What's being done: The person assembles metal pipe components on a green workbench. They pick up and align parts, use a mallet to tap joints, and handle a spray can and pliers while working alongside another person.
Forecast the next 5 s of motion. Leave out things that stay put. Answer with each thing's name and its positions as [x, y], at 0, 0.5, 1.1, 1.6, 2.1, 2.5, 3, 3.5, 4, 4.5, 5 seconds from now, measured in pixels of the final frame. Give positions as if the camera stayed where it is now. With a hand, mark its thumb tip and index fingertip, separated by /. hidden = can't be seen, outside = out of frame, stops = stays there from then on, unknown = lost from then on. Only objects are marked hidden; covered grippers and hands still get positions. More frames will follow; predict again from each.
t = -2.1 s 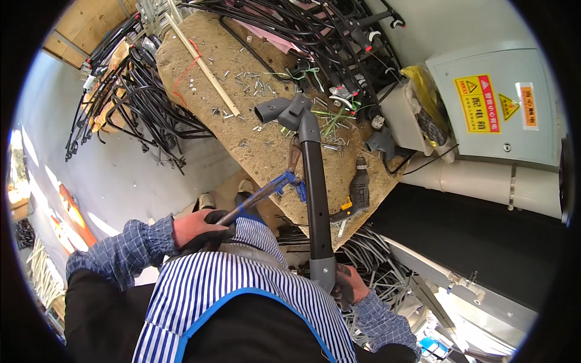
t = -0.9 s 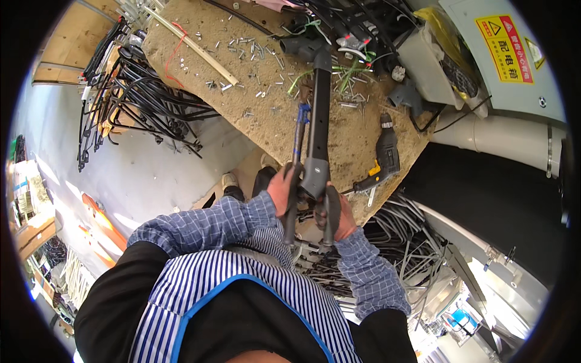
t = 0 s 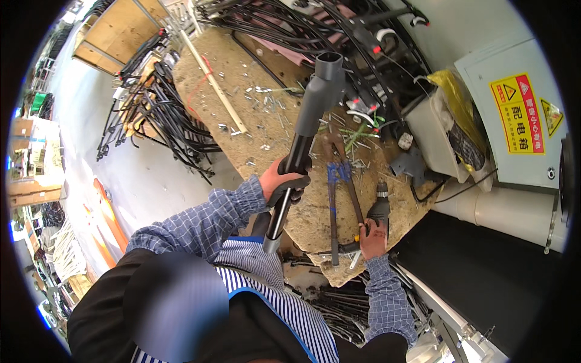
black tube with grey end cap: [293, 171] [113, 200] [79, 257] [66, 250] [65, 267] [64, 278] [68, 289] [74, 304] [81, 320] [80, 337] [85, 344]
grey three-way plastic joint: [325, 86] [93, 85] [46, 233] [41, 220] [50, 248] [54, 266] [59, 282] [70, 301] [77, 318] [78, 341] [86, 351]
left hand: [303, 179]/[308, 169] [118, 219]/[130, 187] [68, 246]/[74, 252] [55, 245]/[57, 232] [60, 262]/[61, 255] [66, 276]/[68, 272] [68, 288]/[68, 291] [72, 300]/[75, 305] [78, 317]/[82, 320] [79, 337]/[79, 337] [84, 347]/[85, 346]
right hand: [364, 222]/[372, 217] [100, 165]/[91, 118] [63, 239]/[58, 233] [38, 212]/[36, 205] [54, 244]/[51, 251] [55, 266]/[54, 273] [56, 265]/[54, 268] [65, 272]/[66, 272] [72, 295]/[73, 294] [78, 323]/[78, 321] [85, 342]/[84, 341]

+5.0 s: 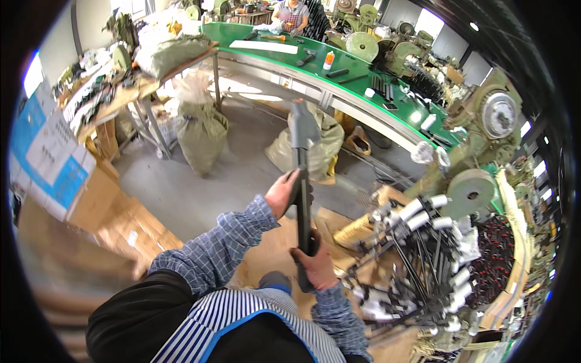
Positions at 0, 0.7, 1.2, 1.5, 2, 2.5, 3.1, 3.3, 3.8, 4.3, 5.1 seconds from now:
black tube with grey end cap: [302, 213] [254, 41] [269, 15] [275, 9] [271, 9] [272, 12] [275, 12] [275, 11] [274, 13] [277, 8] [265, 41]
grey three-way plastic joint: [303, 125] [284, 52] [278, 31] [285, 23] [286, 24] [277, 31] [276, 25] [279, 24] [279, 27] [288, 33] [288, 33]
left hand: [307, 177]/[308, 177] [257, 45]/[258, 40] [272, 11]/[272, 11] [277, 5]/[277, 6] [273, 8]/[273, 8] [276, 11]/[275, 9] [278, 9]/[277, 9] [280, 7]/[279, 4] [279, 9]/[279, 8] [282, 3]/[281, 1] [264, 44]/[267, 43]
right hand: [293, 250]/[307, 232] [287, 38]/[285, 43] [294, 50]/[293, 52] [285, 44]/[283, 45] [289, 54]/[288, 55] [288, 46]/[288, 47] outside outside [270, 1]/outside outside [286, 54]/[294, 59]

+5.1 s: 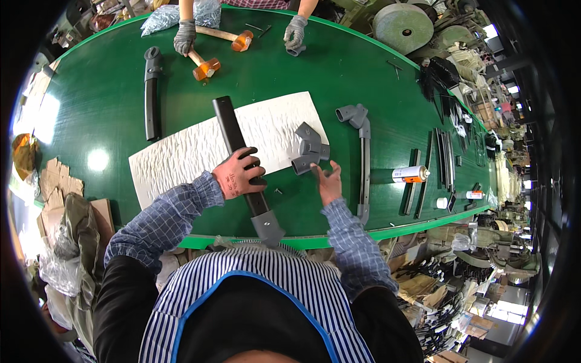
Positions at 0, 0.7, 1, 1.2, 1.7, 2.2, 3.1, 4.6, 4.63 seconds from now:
black tube with grey end cap: [241, 163] [248, 172] [234, 180] [235, 184] [237, 182] [244, 151] [191, 213] [152, 141] [148, 139]
black tube with grey three-way joint and end cap: [365, 159] [365, 159] [365, 159] [375, 156] [373, 159] [359, 144] [307, 213] [312, 143] [309, 139]
small silver rivet: [279, 191] [279, 191] [316, 171] [330, 164] stops
left hand: [250, 186]/[262, 185] [256, 184]/[265, 165] [238, 194]/[253, 190] [215, 178]/[216, 155] [237, 154]/[215, 151] [227, 87]/[237, 86] [197, 169]/[228, 152] [154, 37]/outside [184, 42]/outside
right hand: [313, 168]/[330, 165] [276, 200]/[275, 188] [317, 171]/[318, 165] [359, 146]/[372, 139] [371, 131]/[372, 129] [416, 88]/[392, 87] [328, 172]/[339, 119] [248, 119]/[230, 51] [238, 113]/[224, 56]

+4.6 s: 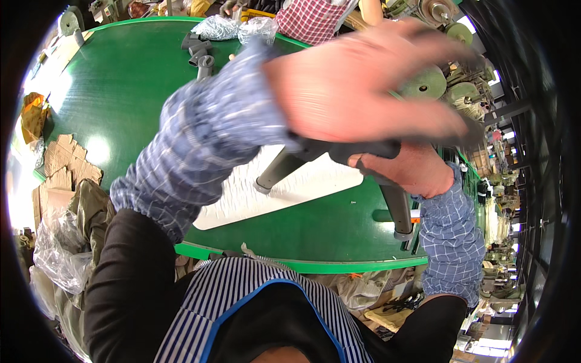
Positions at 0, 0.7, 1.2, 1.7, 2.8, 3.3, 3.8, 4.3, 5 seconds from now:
black tube with grey end cap: [286, 163] [312, 143] [357, 128] [325, 139] [337, 50] stops
black tube with grey three-way joint and end cap: [392, 188] [408, 186] [382, 79] [354, 100] [371, 74] stops
short black tube with grey hinge fitting: [204, 71] [204, 71] [204, 71] [204, 71] [363, 135] [378, 126] [375, 130] stops
white wrinkled foam pad: [277, 183] [277, 183] [277, 183] [277, 183] [277, 183] [283, 171] [272, 197] [278, 195] [278, 195]
left hand: [394, 127]/[413, 82] [295, 72]/[316, 46] [195, 178]/[209, 174] [219, 190]/[219, 189] [299, 184]/[294, 162] [244, 198]/[239, 188] [220, 133]/[217, 119] [226, 154]/[225, 135] [227, 153]/[225, 136]
right hand: [364, 164]/[357, 119] [400, 136]/[400, 122] [416, 112]/[408, 111] [365, 139]/[366, 134] [354, 138]/[351, 144] [359, 137]/[367, 138] [293, 193]/[304, 174] [296, 196]/[306, 177] [297, 198]/[307, 179]

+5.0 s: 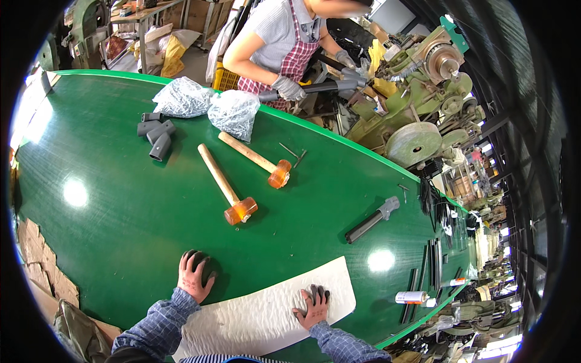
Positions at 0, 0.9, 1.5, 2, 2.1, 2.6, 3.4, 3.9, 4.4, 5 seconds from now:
left hand: [212, 279]/[206, 259] [212, 274]/[208, 260] [208, 275]/[207, 261] [205, 282]/[206, 269] [205, 281]/[206, 268] [208, 276]/[205, 263] [204, 284]/[204, 271] [202, 279]/[202, 265] stops

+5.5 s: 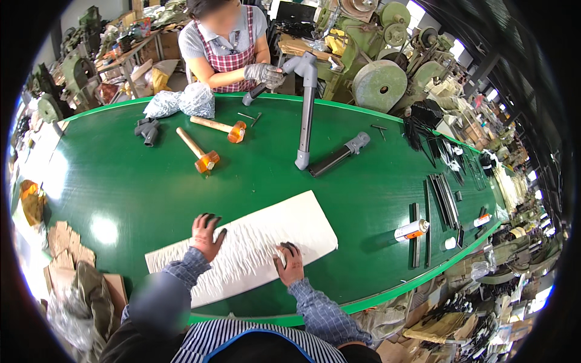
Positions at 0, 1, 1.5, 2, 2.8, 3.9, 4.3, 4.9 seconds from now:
orange and white spray can: [411, 231] [411, 231] [411, 231] [411, 231] [411, 231] [374, 244] [299, 276] [323, 263]
grey three-way plastic joint: hidden hidden hidden hidden [414, 321] [298, 210] [265, 213] [272, 238]
left hand: [224, 234]/[219, 219] [383, 318]/[388, 311] [370, 298]/[372, 287] [394, 294]/[396, 285] [391, 327]/[393, 319] [282, 198]/[285, 198] [239, 204]/[256, 198] [251, 224]/[265, 220]
right hand: [276, 258]/[279, 248] [376, 316]/[386, 311] [370, 323]/[369, 323] [374, 300]/[380, 295] [407, 332]/[402, 332] [375, 238]/[392, 218] [286, 281]/[299, 245] [314, 264]/[326, 227]

